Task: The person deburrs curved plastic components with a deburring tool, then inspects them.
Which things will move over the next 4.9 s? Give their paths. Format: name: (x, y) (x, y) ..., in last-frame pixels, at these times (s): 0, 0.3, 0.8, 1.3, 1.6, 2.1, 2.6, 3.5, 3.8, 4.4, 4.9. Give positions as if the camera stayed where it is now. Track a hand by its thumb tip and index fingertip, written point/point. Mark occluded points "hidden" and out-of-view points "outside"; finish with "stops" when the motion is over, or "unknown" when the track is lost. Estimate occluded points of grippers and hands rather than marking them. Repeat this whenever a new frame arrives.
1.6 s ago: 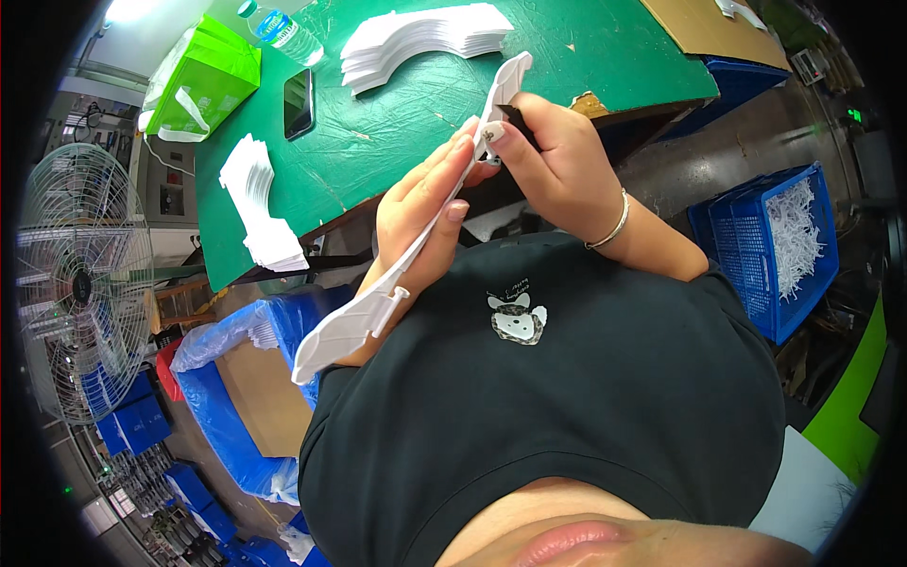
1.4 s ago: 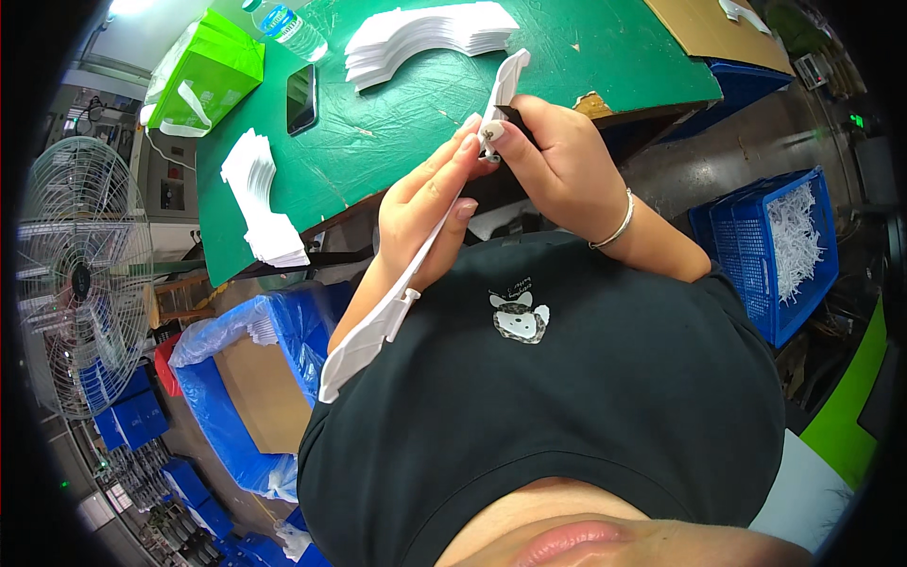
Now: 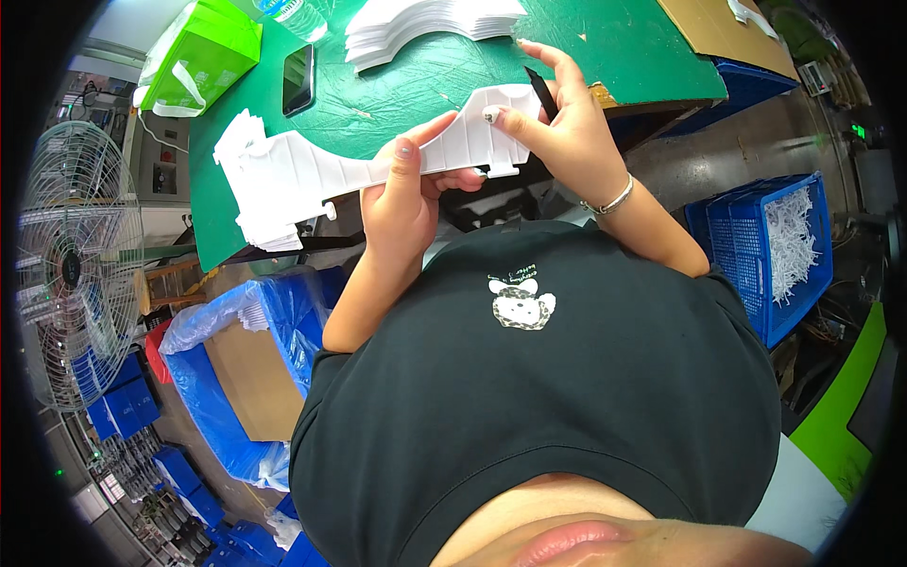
curved white plastic component: (385, 167) (385, 171) (388, 169) (392, 170) (389, 168) (391, 140) (436, 138) (412, 109) (456, 115) (471, 135) (467, 143)
black deburring tool: (544, 96) (614, 70) (555, 97) (544, 88) (548, 92) (580, 74) (528, 81) (560, 73) (580, 65) (565, 81) (565, 93)
left hand: (400, 137)/(452, 117) (400, 140)/(450, 121) (397, 139)/(450, 121) (400, 141)/(454, 123) (393, 140)/(449, 120) (388, 120)/(412, 108) (429, 116)/(470, 119) (407, 122)/(423, 99) (438, 142)/(451, 115) (431, 167)/(453, 121) (428, 173)/(452, 130)
right hand: (496, 116)/(525, 55) (560, 55)/(582, 32) (516, 117)/(504, 69) (512, 129)/(497, 65) (524, 97)/(506, 62) (550, 79)/(556, 63) (486, 89)/(527, 99) (525, 79)/(546, 98) (548, 71)/(574, 89) (549, 89)/(565, 101) (567, 93)/(575, 123)

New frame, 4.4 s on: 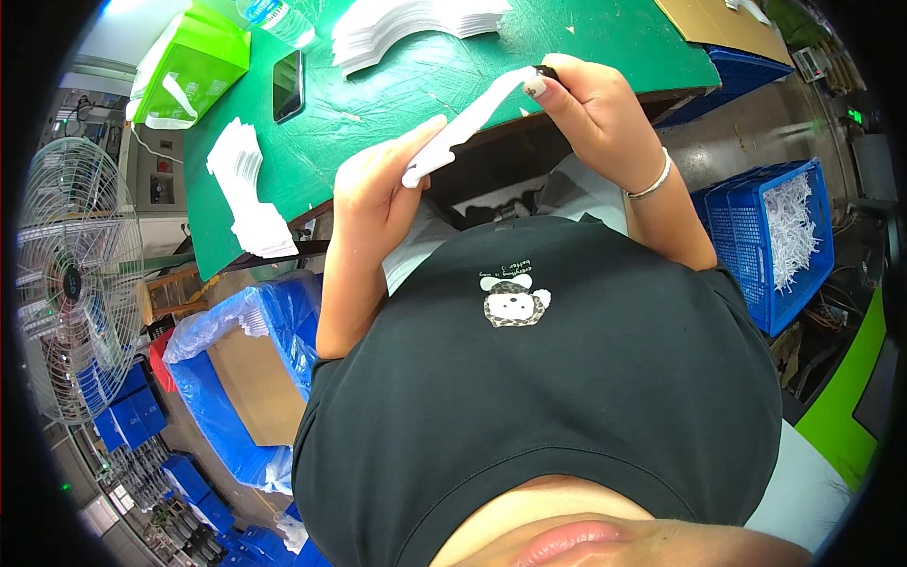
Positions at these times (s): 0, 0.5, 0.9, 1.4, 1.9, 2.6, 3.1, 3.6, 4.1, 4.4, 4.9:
curved white plastic component: (456, 133) (453, 141) (444, 142) (396, 139) (393, 130) (239, 195) (225, 195) (222, 184) (220, 185) (223, 188) (247, 196)
black deburring tool: (548, 74) (549, 86) (577, 89) (566, 105) (523, 123) (548, 88) (561, 70) (569, 77) stops
left hand: (418, 167)/(437, 121) (415, 174)/(437, 129) (411, 171)/(429, 133) (392, 161)/(402, 158) (391, 153)/(401, 151) (251, 251)/(243, 191) (238, 213)/(234, 198) (238, 209)/(227, 189) (237, 215)/(226, 192) (240, 212)/(230, 190) (245, 197)/(234, 192)
right hand: (531, 83)/(550, 95) (551, 86)/(561, 116) (540, 92)/(546, 103) (526, 97)/(511, 107) (484, 139)/(480, 146) (504, 113)/(503, 118) (535, 72)/(551, 72) (548, 81)/(568, 83) stops

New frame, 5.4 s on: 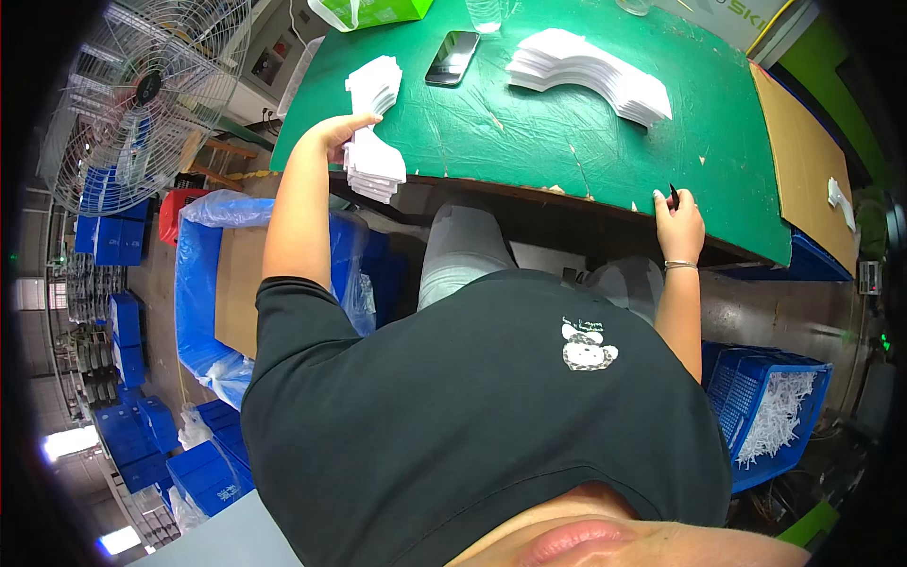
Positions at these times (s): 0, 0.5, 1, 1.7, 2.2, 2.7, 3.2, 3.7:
stack of curved white plastic components: (370, 128) (399, 93) (500, 126) (600, 215) stops
left hand: (379, 118)/(372, 130) (390, 111)/(375, 84) (485, 151)/(488, 97) (575, 173)/(589, 184) (555, 213)/(572, 190) (556, 215)/(572, 188) (564, 217)/(572, 189) (579, 219)/(576, 192)
right hand: (659, 193)/(672, 205) (654, 197)/(669, 202) (654, 193)/(669, 199) (598, 219)/(593, 190) (597, 243)/(584, 201) stops

